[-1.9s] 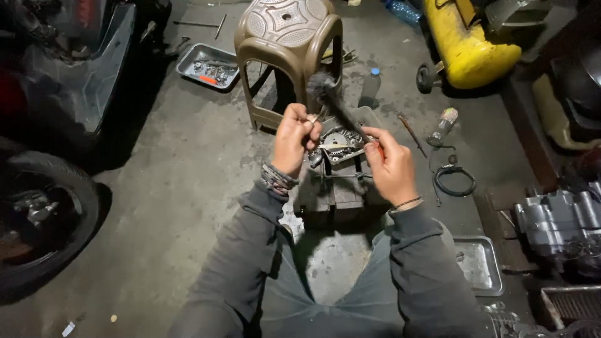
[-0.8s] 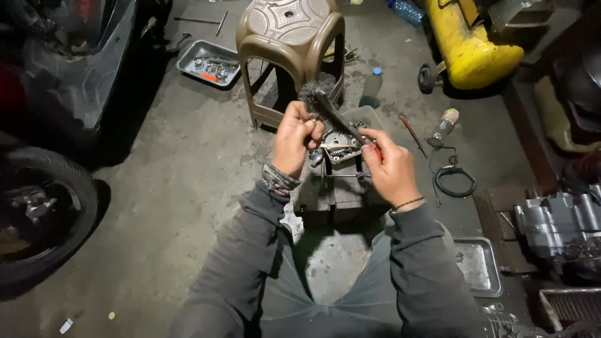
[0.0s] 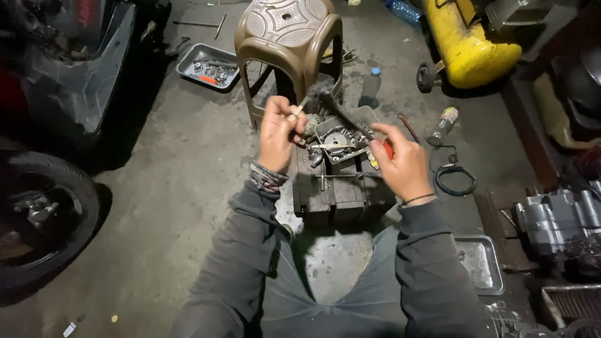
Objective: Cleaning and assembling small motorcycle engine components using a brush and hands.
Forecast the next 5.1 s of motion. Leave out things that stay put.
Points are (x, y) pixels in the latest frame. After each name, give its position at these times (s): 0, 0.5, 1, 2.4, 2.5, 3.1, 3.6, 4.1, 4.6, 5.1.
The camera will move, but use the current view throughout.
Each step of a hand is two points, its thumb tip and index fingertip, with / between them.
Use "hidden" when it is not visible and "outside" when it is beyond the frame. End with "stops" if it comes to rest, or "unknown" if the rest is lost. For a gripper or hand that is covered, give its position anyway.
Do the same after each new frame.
wire brush with red handle: (355, 125) (361, 121) (365, 122) (363, 116) (362, 118) (372, 115) (358, 126) (357, 127) (400, 125) (368, 146)
long metal bolt: (300, 108) (302, 107) (312, 110) (324, 113) (325, 114) (322, 118) (325, 124) (329, 127) (340, 120) (336, 132)
left hand: (292, 116)/(285, 110) (295, 123)/(296, 118) (305, 130)/(307, 128) (315, 134)/(318, 130) (316, 135)/(320, 130) (312, 133)/(317, 129) (318, 129)/(319, 128) (323, 129)/(319, 124) (334, 125)/(331, 118) (336, 131)/(332, 125)
right hand: (374, 145)/(372, 128) (379, 144)/(374, 126) (382, 141)/(379, 125) (382, 142)/(375, 131) (381, 143)/(369, 136) (388, 134)/(373, 140) (379, 139)/(363, 154) (381, 140)/(367, 153) (416, 145)/(404, 145) (386, 169)/(385, 154)

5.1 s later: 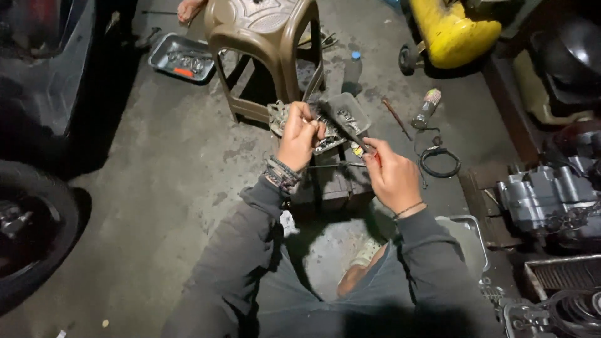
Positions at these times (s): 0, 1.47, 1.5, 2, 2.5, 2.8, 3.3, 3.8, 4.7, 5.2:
wire brush with red handle: (347, 134) (384, 115) (385, 116) (385, 114) (370, 96) (367, 82) (366, 85) (360, 85) (360, 89) (353, 76)
left hand: (315, 120)/(311, 115) (335, 135)/(332, 131) (335, 136)/(331, 131) (318, 126)/(312, 124) (330, 123)/(326, 120) (334, 121)/(337, 121) (330, 115)/(333, 116) (330, 121)/(328, 121) (336, 109)/(337, 105) (328, 88)/(326, 82)
right hand: (367, 156)/(366, 141) (392, 135)/(394, 134) (393, 135)/(395, 134) (393, 133)/(394, 130) (383, 114)/(378, 120) (380, 95)/(372, 109) (376, 98)/(372, 111) (369, 99)/(364, 109) (369, 101)/(366, 109) (365, 99)/(363, 91)

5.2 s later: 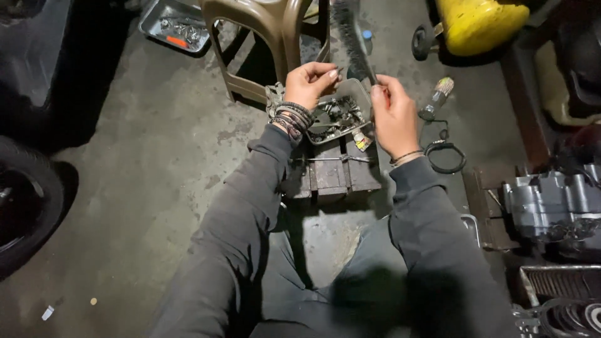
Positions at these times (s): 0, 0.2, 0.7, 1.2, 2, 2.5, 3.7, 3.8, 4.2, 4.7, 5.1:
wire brush with red handle: (365, 62) (354, 69) (345, 72) (358, 98) (351, 111) (344, 123) (323, 168) stops
short metal bolt: (337, 71) (331, 61) (311, 55) (287, 52) (280, 106) (275, 96) (291, 104) (291, 101) (297, 99) (301, 96) (302, 91)
dirty cream toothbrush: (324, 125) (324, 125) (324, 125) (324, 125) (324, 125) (324, 125) (308, 126) (308, 128) (343, 126) (335, 116) (323, 112)
left hand: (335, 72)/(333, 65) (328, 63)/(329, 61) (311, 55)/(311, 54) (283, 54)/(283, 50) (274, 105)/(277, 100) (271, 96)/(272, 90) (288, 105)/(289, 98) (287, 104)/(287, 96) (294, 102)/(293, 95) (298, 99)/(299, 91) (299, 91)/(297, 83)
right hand: (377, 90)/(375, 79) (366, 93)/(365, 80) (364, 95)/(366, 82) (371, 112)/(381, 109) (378, 122)/(381, 114) (380, 140)/(379, 127) (318, 130)/(317, 117) (318, 130)/(316, 120) (330, 112)/(334, 108) (344, 116)/(340, 107) (345, 115)/(340, 104)

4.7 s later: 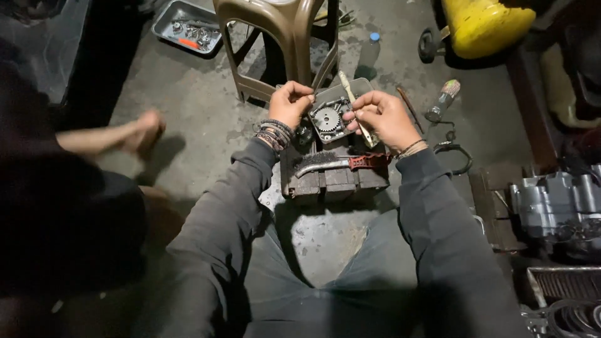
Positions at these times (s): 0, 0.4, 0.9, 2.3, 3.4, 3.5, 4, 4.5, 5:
short metal bolt: (314, 94) (315, 88) (325, 94) (328, 86) (326, 82) (322, 81) (329, 86) (327, 86) (318, 78)
dirty cream toothbrush: (355, 107) (341, 105) (353, 101) (349, 103) (352, 101) (357, 97) (352, 96) (345, 99) (351, 96)
left hand: (311, 97)/(311, 89) (312, 88)/(311, 80) (326, 98)/(324, 89) (327, 89)/(325, 82) (324, 84)/(321, 76) (320, 83)/(317, 74) (328, 89)/(326, 80) (327, 88)/(325, 80) (317, 80)/(314, 72)
right hand: (357, 113)/(353, 104) (357, 113)/(352, 102) (362, 103)/(361, 96) (356, 101)/(353, 96) (361, 100)/(358, 95) (366, 97)/(363, 93) (362, 97)/(359, 94) (353, 100)/(350, 94) (362, 98)/(360, 93)

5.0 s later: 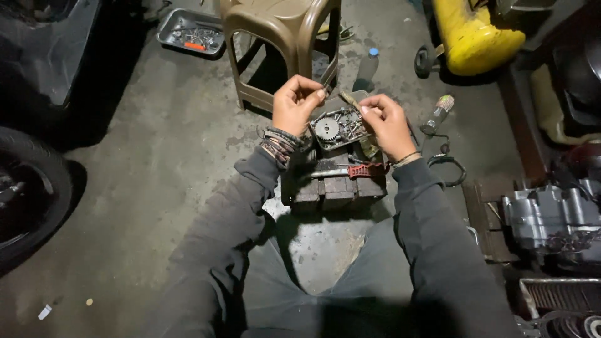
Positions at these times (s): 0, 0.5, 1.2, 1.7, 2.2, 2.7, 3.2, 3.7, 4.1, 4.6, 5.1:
short metal bolt: (324, 89) (332, 98) (339, 108) (335, 112) hidden hidden hidden hidden hidden hidden hidden
dirty cream toothbrush: (357, 108) (356, 109) (352, 110) (357, 106) (369, 103) (368, 103) (367, 103) (367, 105) (366, 106) (365, 107) (357, 103)
left hand: (323, 92)/(321, 83) (331, 102)/(329, 94) (338, 110)/(332, 99) (338, 120)/(331, 99) (312, 94)/(300, 57) (330, 116)/(326, 100) (327, 118)/(324, 102) (326, 118)/(322, 102) (323, 117)/(320, 101) (327, 121)/(323, 106) (336, 114)/(333, 106)
right hand: (365, 110)/(363, 105) (364, 110)/(362, 104) (344, 114)/(346, 109) (350, 113)/(354, 115) (359, 108)/(362, 112) (358, 107)/(361, 109) (358, 109)/(362, 109) (357, 110)/(361, 111) (357, 112)/(360, 112) (356, 111)/(360, 111) (346, 108)/(351, 108)

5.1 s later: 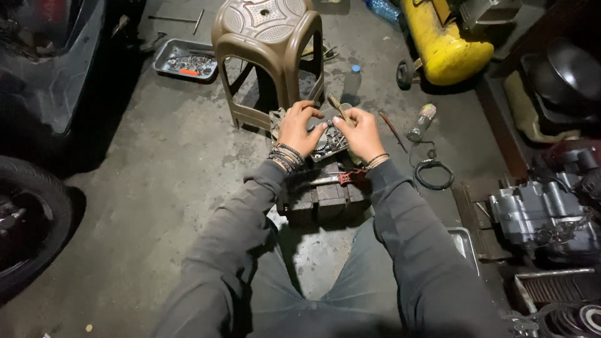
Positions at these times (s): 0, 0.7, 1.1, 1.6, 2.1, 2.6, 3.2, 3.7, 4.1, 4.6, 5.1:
dirty cream toothbrush: (344, 115) (339, 109) (333, 98) (337, 108) (332, 115) (330, 116) (336, 115) (336, 112) (336, 109) (331, 112) (330, 113)
left hand: (325, 125)/(321, 118) (332, 121)/(327, 117) (321, 110)/(319, 110) (322, 117)/(318, 116) (322, 128)/(316, 128) (310, 109)/(319, 111) (324, 113)/(325, 110) (304, 101)/(306, 97) (325, 112)/(326, 110) (326, 115)/(322, 122) (326, 116)/(320, 122)
right hand: (334, 119)/(339, 119) (334, 114)/(342, 116) (327, 105)/(330, 113) (329, 116)/(331, 123) (326, 119)/(330, 127) (331, 117)/(329, 136) (340, 109)/(335, 128) (342, 108)/(349, 129) (339, 110)/(343, 131) (335, 113)/(342, 135) (334, 114)/(339, 135)

